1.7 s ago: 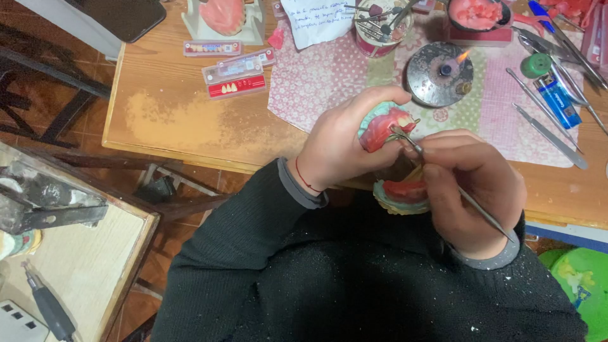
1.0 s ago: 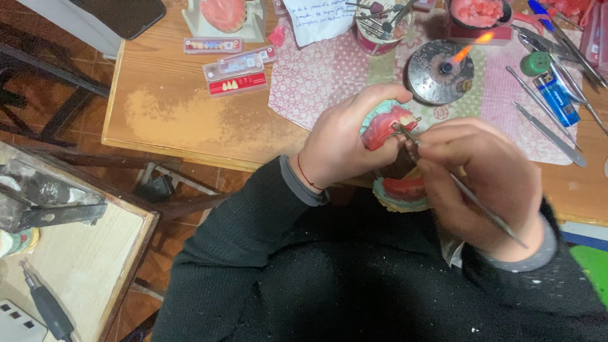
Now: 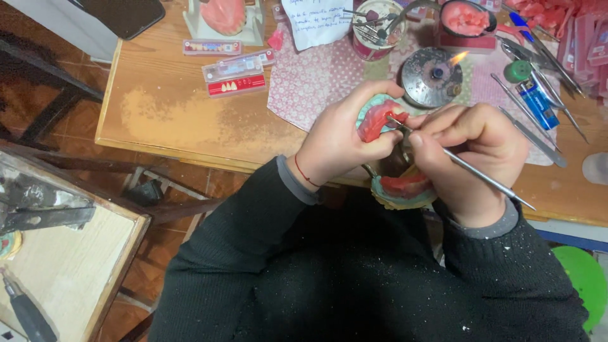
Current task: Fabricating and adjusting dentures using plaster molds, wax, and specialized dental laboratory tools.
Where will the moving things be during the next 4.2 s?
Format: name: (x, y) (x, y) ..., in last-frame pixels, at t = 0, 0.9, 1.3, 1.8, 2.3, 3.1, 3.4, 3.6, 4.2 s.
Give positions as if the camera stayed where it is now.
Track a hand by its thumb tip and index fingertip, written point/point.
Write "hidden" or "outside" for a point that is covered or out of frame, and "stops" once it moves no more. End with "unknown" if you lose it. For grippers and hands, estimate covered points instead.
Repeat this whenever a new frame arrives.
metal wax carving tool: (460, 162) (440, 170) (442, 169) (440, 168) (441, 166) (440, 165) (440, 166) (442, 167) (509, 104)
right hand: (413, 135)/(444, 144) (398, 140)/(423, 148) (396, 137)/(422, 150) (396, 138)/(424, 145) (393, 134)/(425, 142) (395, 134)/(427, 142) (395, 134)/(429, 142) (397, 135)/(429, 143) (440, 99)/(466, 100)

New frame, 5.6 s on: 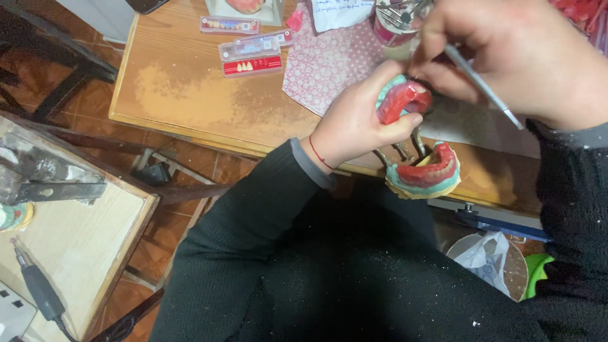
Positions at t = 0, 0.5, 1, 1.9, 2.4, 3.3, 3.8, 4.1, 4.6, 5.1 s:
dental articulator with wax denture models: (412, 139) (406, 131) (404, 121) (395, 116) (393, 114) (392, 104) (397, 88) (379, 103) stops
metal wax carving tool: (467, 70) hidden hidden (584, 9) (553, 35) (507, 75) (501, 86) stops
left hand: (418, 120)/(415, 70) (406, 114)/(413, 68) (411, 103)/(435, 57) (400, 103)/(432, 63) (397, 101)/(428, 62) (396, 95)/(427, 40) (404, 94)/(417, 15) (390, 81)/outside outside/(296, 310) (249, 216)/(245, 209)

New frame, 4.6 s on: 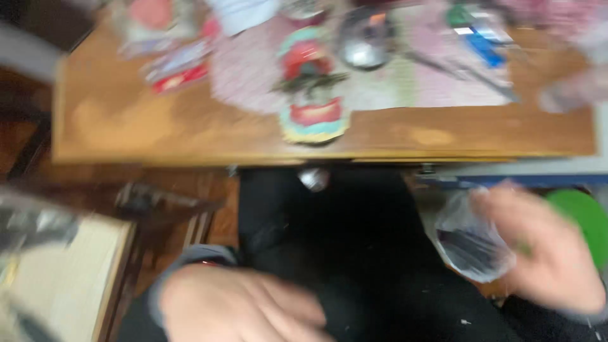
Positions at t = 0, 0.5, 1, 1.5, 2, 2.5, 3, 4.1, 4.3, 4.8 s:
rotary handpiece with pink bur: (66, 335) (66, 335) (66, 335) (66, 335) (66, 335) (66, 335) (66, 335) outside outside (98, 286)
left hand: (233, 337)/(264, 297) (233, 224)/(230, 218) (196, 104)/(196, 93) (193, 107)/(195, 108) (211, 108)/(205, 107) (170, 140)/(165, 144) (190, 314)/(179, 309) outside outside outside
right hand: (494, 254)/(483, 242) (363, 240)/(338, 227) (310, 236)/(299, 219) (221, 166)/(233, 133) (222, 167)/(231, 130) (209, 170)/(211, 146) (209, 290)/(217, 294) (288, 166)/(291, 156) (216, 251)/(216, 238) (66, 321)/(83, 312)

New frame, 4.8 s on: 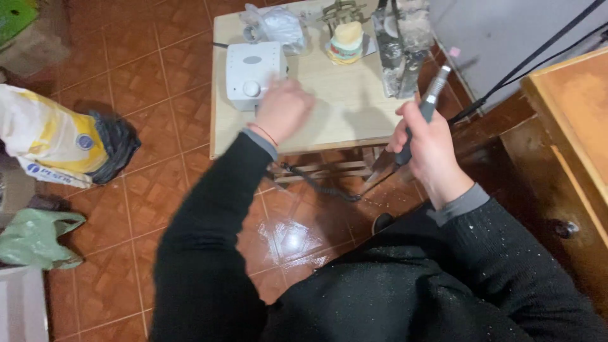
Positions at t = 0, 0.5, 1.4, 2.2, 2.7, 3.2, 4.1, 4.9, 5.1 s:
rotary handpiece with pink bur: (422, 118) (405, 158) (399, 192) (390, 196) (385, 195) (385, 195) (386, 192) stops
left hand: (306, 113)/(307, 112) (295, 110)/(296, 105) (370, 191)/(365, 182) (370, 194)/(359, 187) (372, 197)/(364, 190) (371, 196)/(364, 189) (369, 192)/(362, 188) stops
right hand: (404, 107)/(398, 114) (399, 137)/(398, 141) (377, 184)/(376, 191) (364, 201)/(380, 196) (364, 202)/(379, 200) (364, 200)/(381, 199) (364, 196)/(385, 195) stops

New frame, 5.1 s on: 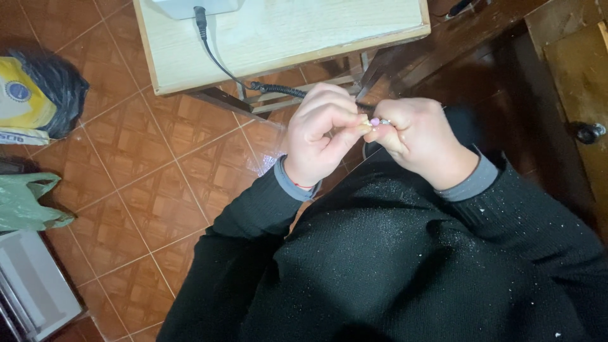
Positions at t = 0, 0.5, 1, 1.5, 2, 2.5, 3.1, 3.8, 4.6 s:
rotary handpiece with pink bur: (387, 123) (385, 126) (387, 125) (388, 126) (394, 133) (392, 131) stops
small artificial tooth: (367, 123) (367, 126) (369, 127) (370, 126) (376, 137) (375, 134) stops
left hand: (366, 126)/(357, 123) (370, 132)/(358, 125) (368, 130)/(358, 125) (371, 131)/(360, 126) (377, 142)/(369, 133) (374, 138)/(364, 131) stops
right hand: (359, 135)/(384, 128) (360, 135)/(382, 134) (362, 136)/(389, 130) (364, 137)/(394, 130) (368, 144)/(394, 137) (367, 139)/(395, 132) (367, 141)/(401, 133) (368, 138)/(388, 141) (368, 142)/(394, 132)

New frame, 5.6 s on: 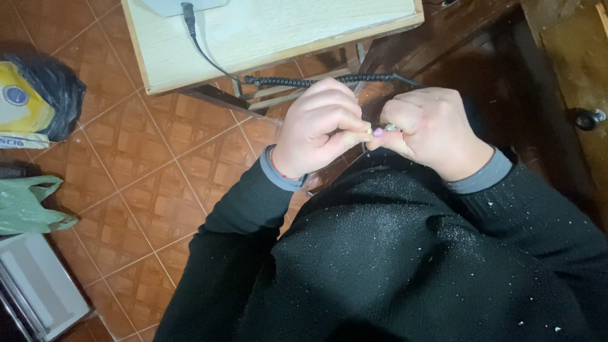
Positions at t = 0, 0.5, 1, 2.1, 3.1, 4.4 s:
rotary handpiece with pink bur: (391, 128) (386, 125) (411, 115) (424, 103) (430, 84) outside
small artificial tooth: (370, 131) (368, 129) (369, 116) (378, 109) hidden hidden
left hand: (372, 140)/(362, 131) (372, 134)/(363, 125) (368, 123)/(363, 112) (365, 112)/(376, 103) (239, 26)/(239, 19) (278, 20)/(273, 21)
right hand: (362, 144)/(393, 128) (361, 137)/(388, 131) (379, 113)/(373, 116) (386, 107)/(382, 99) (400, 100)/(421, 99) (503, 224)/(522, 201)

